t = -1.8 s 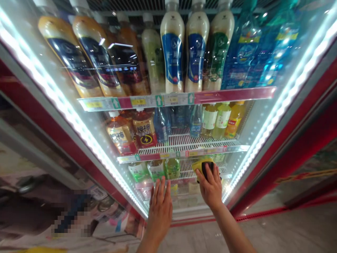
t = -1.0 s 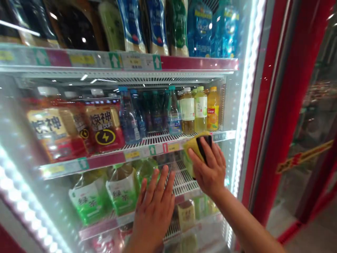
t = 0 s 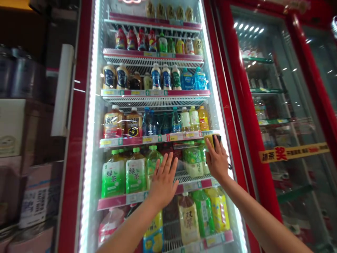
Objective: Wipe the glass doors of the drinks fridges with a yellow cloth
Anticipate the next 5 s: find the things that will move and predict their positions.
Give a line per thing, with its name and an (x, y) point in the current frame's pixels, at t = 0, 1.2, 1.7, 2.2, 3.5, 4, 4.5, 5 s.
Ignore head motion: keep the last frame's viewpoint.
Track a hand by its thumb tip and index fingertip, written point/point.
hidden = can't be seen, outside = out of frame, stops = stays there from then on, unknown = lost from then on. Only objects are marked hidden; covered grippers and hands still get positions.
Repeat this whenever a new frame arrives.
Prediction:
yellow and black cloth: (213, 143) (229, 127) (229, 128) (225, 132) (174, 154) (161, 154) (139, 156) (122, 157)
left hand: (178, 178)/(177, 157) (210, 170)/(209, 152) (201, 175)/(201, 156) (186, 172)/(188, 155) (155, 179)/(155, 159) (138, 180)/(136, 160) (118, 186)/(115, 165) (101, 199)/(102, 178)
right hand: (206, 148)/(204, 135) (231, 136)/(225, 121) (227, 135)/(225, 122) (225, 137)/(219, 127) (179, 163)/(166, 157) (165, 166)/(151, 158) (143, 169)/(126, 162) (122, 170)/(105, 161)

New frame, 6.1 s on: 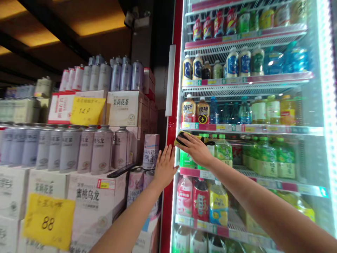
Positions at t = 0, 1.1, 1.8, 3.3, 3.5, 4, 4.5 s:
yellow and black cloth: (184, 140) (171, 158) (179, 137) (223, 130) (226, 148) (243, 154) (267, 153)
left hand: (177, 164)/(174, 148) (163, 169)/(162, 153) (171, 162)/(168, 145) (204, 153)/(200, 137) (205, 152)/(201, 136) (214, 153)/(215, 138) (227, 158)/(231, 142)
right hand: (187, 148)/(175, 144) (171, 167)/(163, 165) (180, 147)/(171, 139) (223, 142)/(212, 129) (224, 159)/(214, 145) (240, 165)/(232, 149) (261, 164)/(261, 149)

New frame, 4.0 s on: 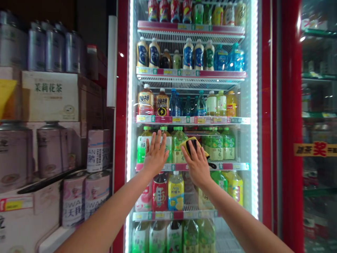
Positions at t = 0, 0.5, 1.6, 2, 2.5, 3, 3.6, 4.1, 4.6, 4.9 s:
yellow and black cloth: (192, 148) (210, 145) (221, 144) (226, 122) (231, 123) (243, 126) (263, 125) (264, 127) (255, 137) (252, 153)
left hand: (167, 149)/(165, 135) (180, 153)/(181, 137) (196, 154)/(198, 138) (211, 151)/(213, 133) (214, 152)/(218, 135) (223, 152)/(229, 135) (231, 156)/(238, 139) (234, 163)/(242, 147) (220, 162)/(224, 146) (214, 164)/(217, 148)
right hand: (190, 158)/(182, 144) (207, 155)/(204, 142) (219, 153)/(214, 140) (224, 129)/(218, 116) (230, 133)/(223, 119) (242, 136)/(237, 121) (261, 133)/(258, 119) (261, 136)/(260, 122) (248, 144)/(253, 132) (250, 160)/(244, 151)

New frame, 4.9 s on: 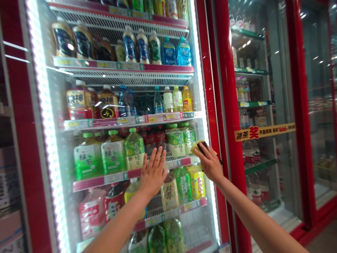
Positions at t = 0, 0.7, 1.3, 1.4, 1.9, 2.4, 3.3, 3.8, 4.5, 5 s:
yellow and black cloth: (202, 150) (186, 137) (164, 141) (157, 150) (146, 148) (136, 150) (122, 151) (105, 158) (57, 166) (51, 173)
left hand: (167, 168)/(166, 152) (149, 171)/(144, 154) (133, 174)/(125, 156) (133, 175)/(125, 157) (120, 178)/(111, 161) (110, 185)/(92, 167) (80, 196)/(62, 175) (66, 205)/(45, 184) (42, 224)/(39, 200) (38, 238)/(36, 211)
right hand: (202, 156)/(194, 149) (185, 146)/(180, 134) (164, 150)/(156, 139) (157, 163)/(145, 153) (146, 160)/(132, 150) (135, 163)/(119, 151) (124, 165)/(104, 154) (111, 171)/(87, 165) (57, 182)/(31, 178) (55, 189)/(28, 187)

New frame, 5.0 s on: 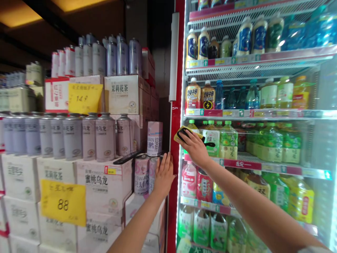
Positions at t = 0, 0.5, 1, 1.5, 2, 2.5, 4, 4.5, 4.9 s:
yellow and black cloth: (184, 136) (177, 134) (177, 146) (192, 148) (200, 146) (204, 152) (211, 156) (219, 160) (238, 165)
left hand: (172, 172)/(172, 156) (171, 176)/(171, 161) (168, 181)/(167, 164) (171, 182)/(169, 164) (182, 171)/(179, 155) (211, 155)/(203, 140) (212, 164)/(220, 152) (218, 167)/(231, 158) (236, 173)/(254, 168)
right hand: (186, 146)/(176, 140) (178, 144)/(169, 139) (179, 158)/(170, 151) (194, 160)/(183, 152) (196, 158)/(189, 145) (235, 165)/(227, 158) (262, 176)/(258, 161) (261, 174)/(253, 160) (276, 180)/(261, 169)

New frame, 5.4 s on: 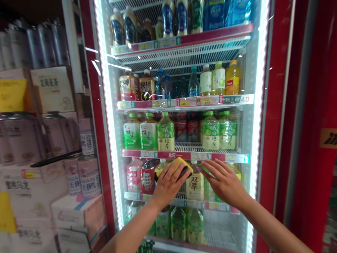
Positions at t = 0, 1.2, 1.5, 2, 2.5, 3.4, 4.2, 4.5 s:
yellow and black cloth: (179, 169) (196, 147) (222, 153) (238, 155) (253, 165) (266, 156) (239, 158) (233, 172)
left hand: (178, 176)/(190, 171) (198, 157)/(205, 143) (222, 162)/(239, 152) (237, 163)/(258, 156) (253, 171)/(266, 169) (262, 165)/(285, 160) (239, 170)/(256, 162) (235, 181)/(250, 173)
right hand: (210, 176)/(199, 172) (259, 172)/(244, 164) (263, 173)/(249, 165) (275, 174)/(257, 164) (306, 166)/(288, 153) (333, 198)/(320, 176) (291, 190)/(281, 171) (272, 192)/(267, 172)

